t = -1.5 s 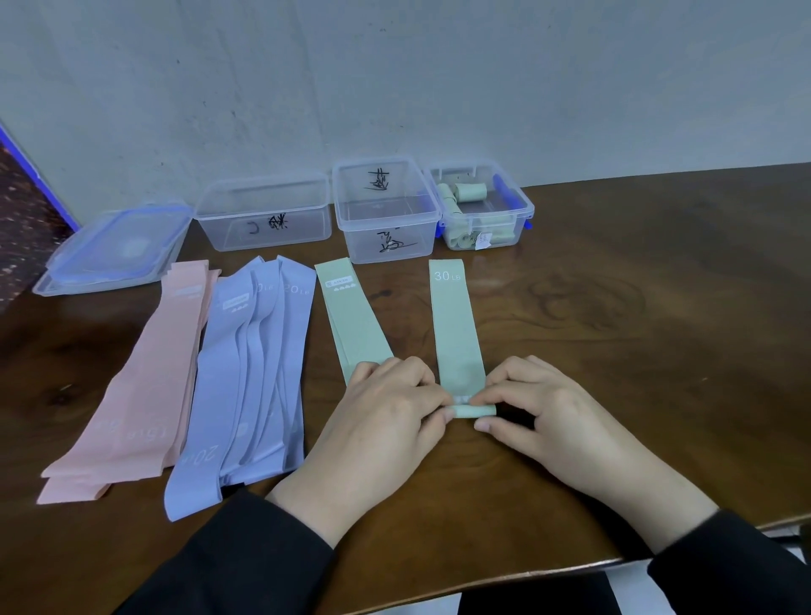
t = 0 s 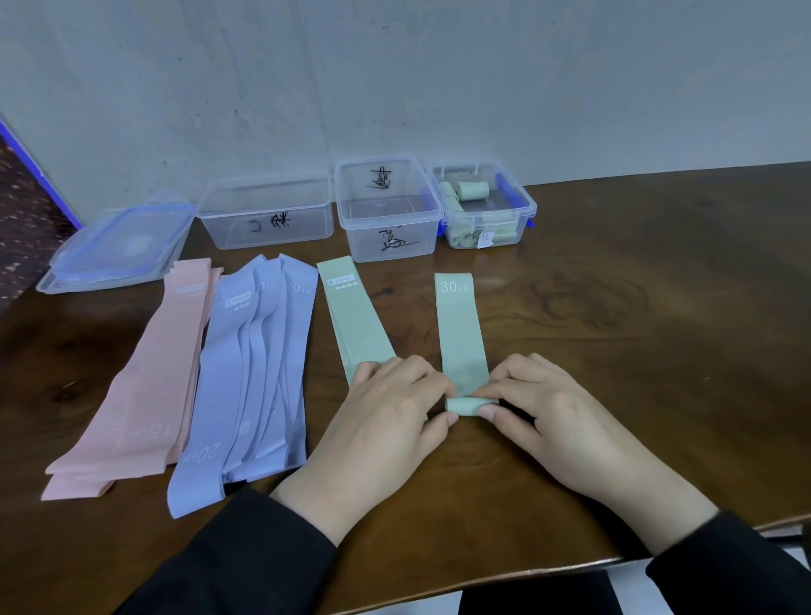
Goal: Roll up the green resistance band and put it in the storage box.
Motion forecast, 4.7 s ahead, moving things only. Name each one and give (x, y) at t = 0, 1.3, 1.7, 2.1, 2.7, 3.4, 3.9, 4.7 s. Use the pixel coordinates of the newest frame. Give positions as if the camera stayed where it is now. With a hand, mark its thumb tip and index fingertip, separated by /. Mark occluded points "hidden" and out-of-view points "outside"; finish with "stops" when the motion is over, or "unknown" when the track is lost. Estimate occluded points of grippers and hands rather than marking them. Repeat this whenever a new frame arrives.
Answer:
green resistance band: (463, 349) (463, 358) (462, 362) (461, 364) (462, 371) (464, 378) (465, 382) (468, 391)
left hand: (461, 407)/(458, 387) (459, 407)/(457, 383) (459, 406)/(457, 384) (458, 408)/(457, 384) (457, 404)/(456, 376) (455, 403)/(454, 375) stops

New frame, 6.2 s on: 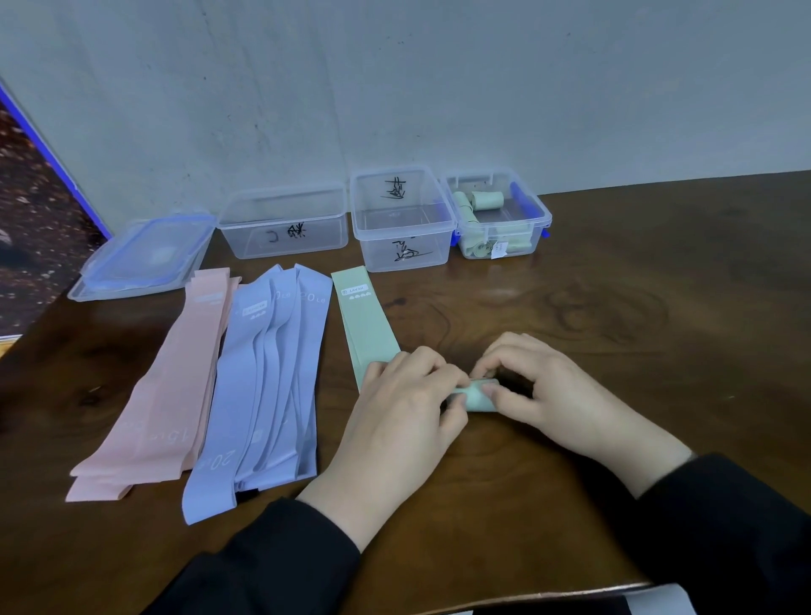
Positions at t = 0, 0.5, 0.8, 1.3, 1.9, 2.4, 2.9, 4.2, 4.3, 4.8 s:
green resistance band: (476, 396) (471, 381) (474, 369) (486, 316) (512, 247) (502, 183) (499, 211) stops
left hand: (464, 389)/(466, 380) (479, 386)/(466, 354) (478, 370)/(473, 340) (469, 302)/(481, 297) (509, 231)/(514, 242) (452, 179)/(458, 198) (466, 245)/(466, 226) (467, 246)/(468, 223) (466, 243)/(468, 225) (387, 178)/(410, 172)
right hand: (480, 389)/(471, 387) (476, 400)/(467, 369) (481, 377)/(472, 360) (537, 320)/(505, 336) (527, 262)/(508, 216) (509, 191)/(504, 179) (496, 205)/(504, 204) (488, 187)/(487, 185) (483, 170)/(486, 180) (406, 279)/(400, 272)

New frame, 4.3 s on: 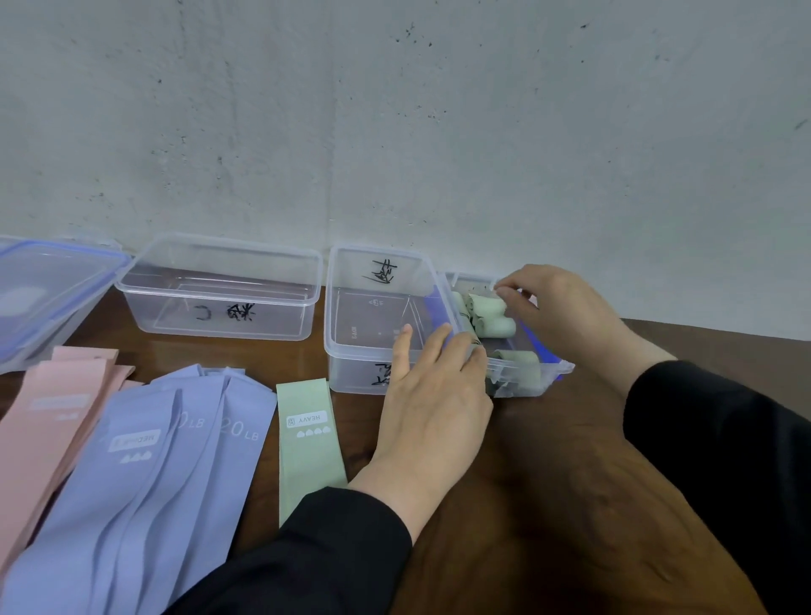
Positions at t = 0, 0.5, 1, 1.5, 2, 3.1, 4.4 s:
green resistance band: (313, 473) (313, 473) (329, 508) (331, 501) (423, 515) (485, 518) (482, 536)
left hand: (476, 385)/(478, 357) (401, 301)/(435, 299) (311, 596)/(318, 537) outside/(368, 606) outside (510, 599)/(497, 540) outside
right hand: (504, 289)/(502, 299) (397, 458)/(386, 433) outside outside outside outside outside

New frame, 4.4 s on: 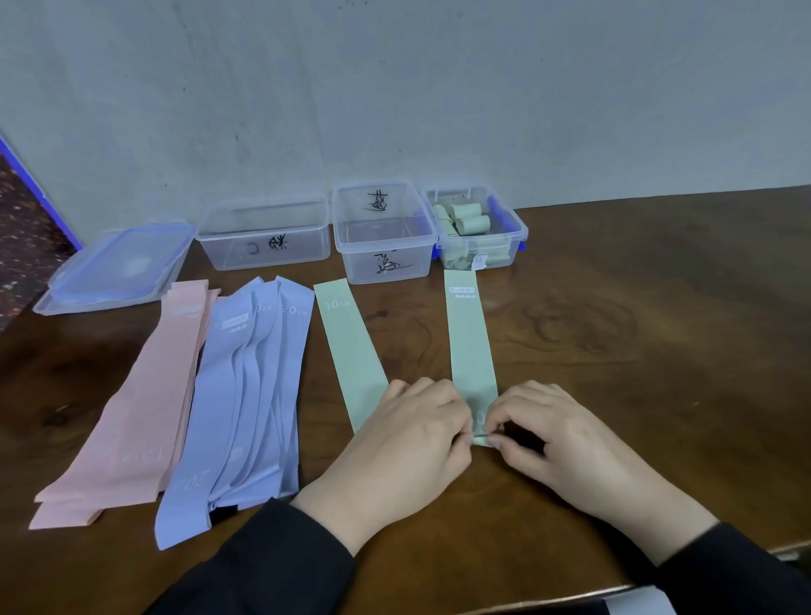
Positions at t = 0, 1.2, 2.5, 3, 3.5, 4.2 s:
left hand: (473, 427)/(466, 442) (476, 417)/(469, 421) (472, 421)/(468, 412) (467, 415)/(468, 409) (470, 421)/(466, 406) (467, 410)/(467, 403)
right hand: (491, 446)/(487, 446) (490, 428)/(478, 428) (491, 424)/(476, 415) (490, 421)/(471, 412) (490, 423)/(476, 412) (489, 427)/(481, 413)

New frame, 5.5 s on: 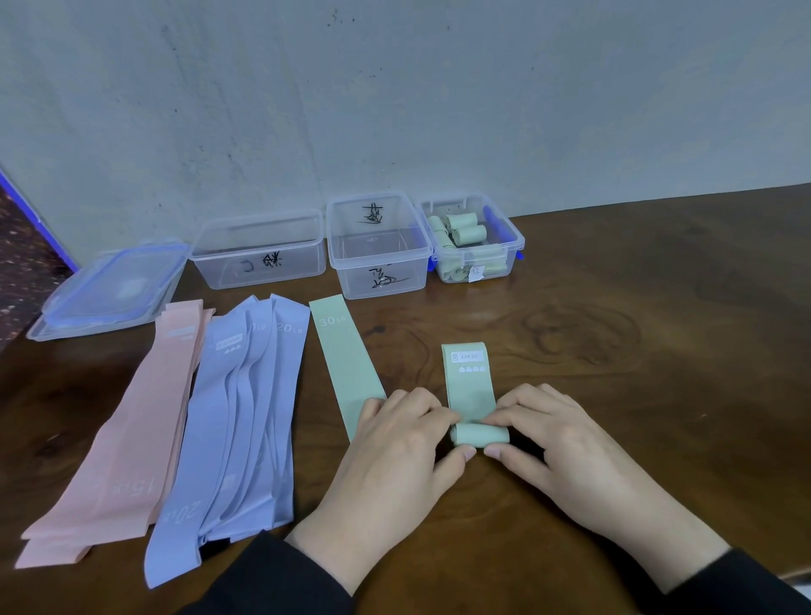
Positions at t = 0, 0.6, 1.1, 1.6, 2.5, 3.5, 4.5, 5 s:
green resistance band: (473, 403) (471, 407) (471, 415) (471, 425) (471, 434) (490, 384) (505, 386) (479, 351)
left hand: (472, 438)/(463, 417) (466, 437)/(462, 414) (467, 436)/(463, 407) (473, 445)/(465, 409) (472, 446)/(467, 411) (490, 394)/(494, 344) (494, 364)/(501, 392) (461, 332)/(476, 351)
right hand: (488, 446)/(476, 430) (488, 449)/(477, 421) (487, 456)/(480, 425) (486, 448)/(476, 424) (485, 449)/(475, 424) (493, 408)/(487, 374) (504, 407)/(500, 352) (501, 374)/(488, 338)

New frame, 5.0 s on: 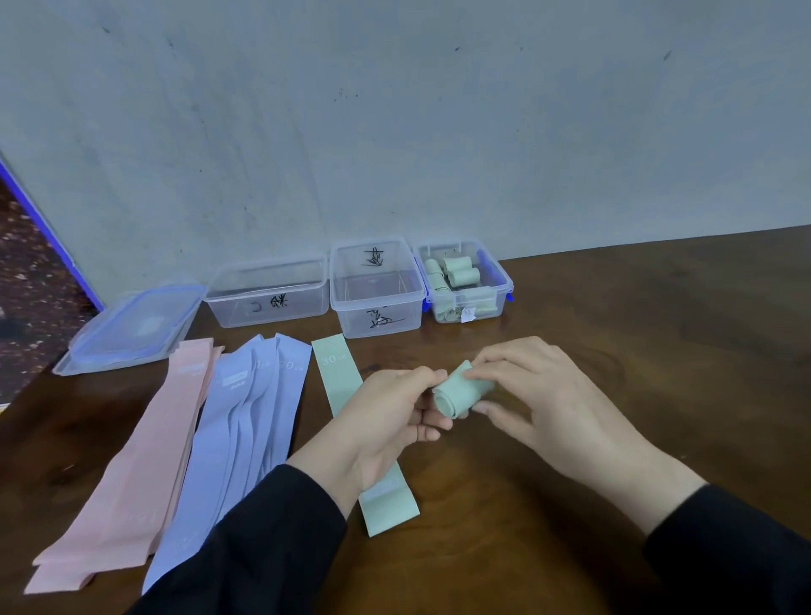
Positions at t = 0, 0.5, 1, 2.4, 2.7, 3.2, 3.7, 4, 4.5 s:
green resistance band: (461, 391) (448, 321) (473, 247) (482, 284) (480, 287) (478, 282) (480, 292) (483, 292) (479, 264)
left hand: (444, 373)/(460, 390) (434, 305)/(441, 318) (429, 284)/(433, 278) (428, 305)/(433, 307) (429, 307)/(433, 310) (434, 297)/(436, 300) stops
right hand: (481, 413)/(469, 378) (445, 340)/(438, 315) (473, 248)/(488, 247) (468, 281)/(475, 267) (472, 280)/(471, 267) (460, 276)/(478, 267) (459, 294)/(481, 278) (476, 286)/(486, 284) (471, 245)/(488, 245)

